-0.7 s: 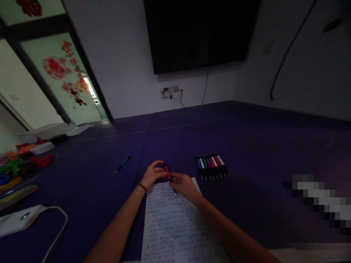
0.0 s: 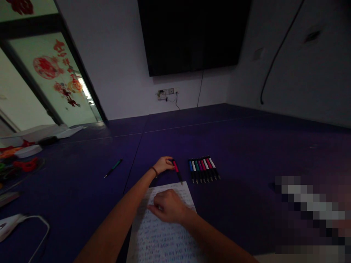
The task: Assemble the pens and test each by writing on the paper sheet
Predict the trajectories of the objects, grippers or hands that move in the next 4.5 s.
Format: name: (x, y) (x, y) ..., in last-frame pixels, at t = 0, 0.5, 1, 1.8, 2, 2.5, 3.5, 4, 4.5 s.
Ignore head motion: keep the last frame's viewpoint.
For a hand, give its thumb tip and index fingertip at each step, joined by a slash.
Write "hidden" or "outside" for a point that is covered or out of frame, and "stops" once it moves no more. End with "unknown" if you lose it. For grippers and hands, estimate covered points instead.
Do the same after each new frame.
pink pen with black grip: (177, 171) (186, 170) stops
teal pen body: (115, 167) (115, 167) (115, 167) (115, 167) (115, 167) (139, 163) (164, 175) stops
left hand: (175, 169)/(175, 160) (184, 168)/(186, 160) (185, 168)/(187, 160) (160, 157)/(161, 153) (135, 158)/(138, 156) (136, 164)/(136, 156) (161, 175)/(160, 165) stops
right hand: (150, 207)/(157, 211) (151, 204)/(157, 207) (152, 204)/(156, 206) (151, 205)/(157, 208) (152, 203)/(158, 207) (163, 174)/(161, 182) unknown

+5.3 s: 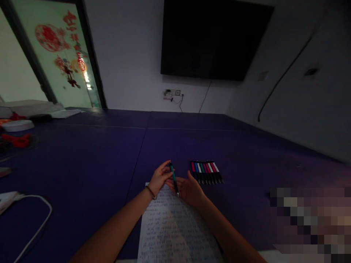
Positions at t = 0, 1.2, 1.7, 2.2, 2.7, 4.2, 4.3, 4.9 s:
left hand: (173, 173)/(171, 161) (173, 172)/(172, 163) (173, 171)/(172, 164) (174, 174)/(173, 165) (172, 173)/(168, 162) (169, 168)/(168, 173) (171, 169)/(168, 172) (167, 169)/(165, 171)
right hand: (186, 171)/(171, 178) (185, 171)/(171, 178) (176, 184)/(172, 179) (176, 185)/(172, 179) (177, 181)/(174, 179) (187, 172)/(189, 167) (191, 170)/(188, 173) (186, 172)/(185, 181)

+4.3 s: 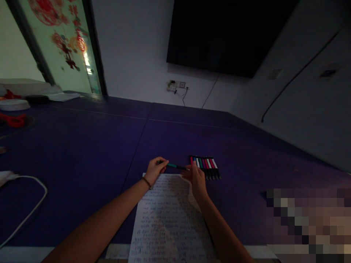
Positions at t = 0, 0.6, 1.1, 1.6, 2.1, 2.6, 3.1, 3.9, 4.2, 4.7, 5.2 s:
teal pen body: (171, 165) (168, 165) (167, 163) (166, 163) (167, 165) (161, 155) (164, 156) (166, 158) (167, 158) (168, 159) (169, 159)
black pen grip section: hidden hidden hidden hidden hidden (175, 176) (177, 169) (177, 166) (178, 165) (177, 165) (179, 162)
thin ink refill: hidden hidden hidden hidden hidden (168, 167) (174, 163) (173, 164) (175, 161) (173, 157) (161, 152)
left hand: (169, 161)/(167, 164) (166, 161)/(163, 163) (164, 160)/(162, 162) (162, 158)/(160, 161) (166, 159)/(165, 162) (167, 160)/(166, 159) (169, 161)/(166, 161) (168, 161)/(167, 161) (169, 161)/(168, 161) (174, 156)/(173, 160) (160, 146)/(161, 152)
right hand: (190, 163)/(187, 167) (184, 165)/(183, 174) (181, 169)/(182, 168) (181, 168)/(183, 169) (172, 174)/(170, 174) (173, 175)/(169, 170) (175, 171)/(170, 168) (179, 174)/(174, 166) (178, 167)/(174, 160) (173, 166)/(173, 158) (173, 162)/(171, 164)

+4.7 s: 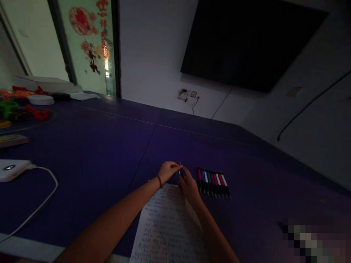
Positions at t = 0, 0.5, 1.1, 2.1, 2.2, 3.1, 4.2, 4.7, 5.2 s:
black pen grip section: (184, 176) (187, 173) (178, 169) (177, 185) (177, 184) (178, 188) (172, 184) (173, 183) (190, 173)
thin ink refill: (180, 167) (169, 160) (163, 153) (171, 168) stops
left hand: (182, 166)/(180, 170) (168, 154)/(168, 160) (166, 156)/(167, 155) (175, 181)/(175, 187) (175, 183)/(175, 183) (176, 187)/(173, 197) (169, 175)/(166, 180) (172, 180)/(172, 179) (168, 182)/(170, 185)
right hand: (180, 177)/(180, 168) (180, 172)/(178, 174) (174, 168)/(173, 168) (176, 178)/(183, 191) (180, 177)/(182, 194) (181, 179)/(185, 195) (176, 186)/(177, 190) (171, 187)/(172, 193) (188, 173)/(188, 180)

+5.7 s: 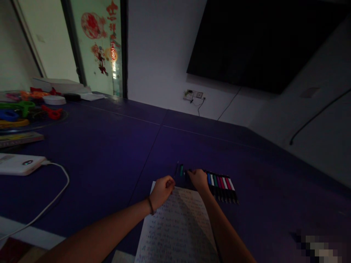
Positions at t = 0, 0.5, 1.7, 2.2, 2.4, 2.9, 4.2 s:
thin ink refill: (177, 169) (177, 169) (177, 169) (177, 169) (177, 169) (177, 169) (164, 171)
left hand: (173, 185)/(176, 187) (179, 196)/(184, 199) (184, 224)/(177, 223) (184, 219)/(177, 221) (184, 216)/(176, 218) (173, 182)/(171, 186) (159, 178)/(158, 179)
right hand: (189, 172)/(189, 179) (194, 174)/(187, 169) (177, 201)/(173, 205) (178, 195)/(172, 199) (180, 192)/(174, 195) (172, 185)/(173, 175) (171, 181)/(168, 178)

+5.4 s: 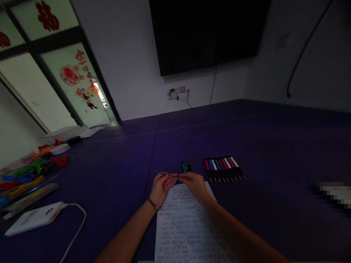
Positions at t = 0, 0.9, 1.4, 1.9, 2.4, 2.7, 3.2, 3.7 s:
teal pen body: (184, 167) (184, 167) (183, 167) (183, 167) (180, 168) (179, 174) stops
thin ink refill: (167, 174) (188, 158) (193, 155) (194, 155) (189, 158) (180, 165) (176, 167) (176, 168)
left hand: (169, 175)/(168, 176) (174, 175)/(180, 171) (184, 173)/(189, 175) (187, 169)/(187, 169) (185, 169)/(186, 170) (183, 175)/(185, 176) (186, 177)/(188, 178) (182, 177)/(182, 176)
right hand: (180, 178)/(179, 178) (192, 167)/(189, 167) (195, 164)/(193, 165) (196, 163)/(194, 164) (192, 166)/(192, 168) (185, 172)/(185, 173) (183, 173)/(183, 172) (183, 174)/(182, 173)

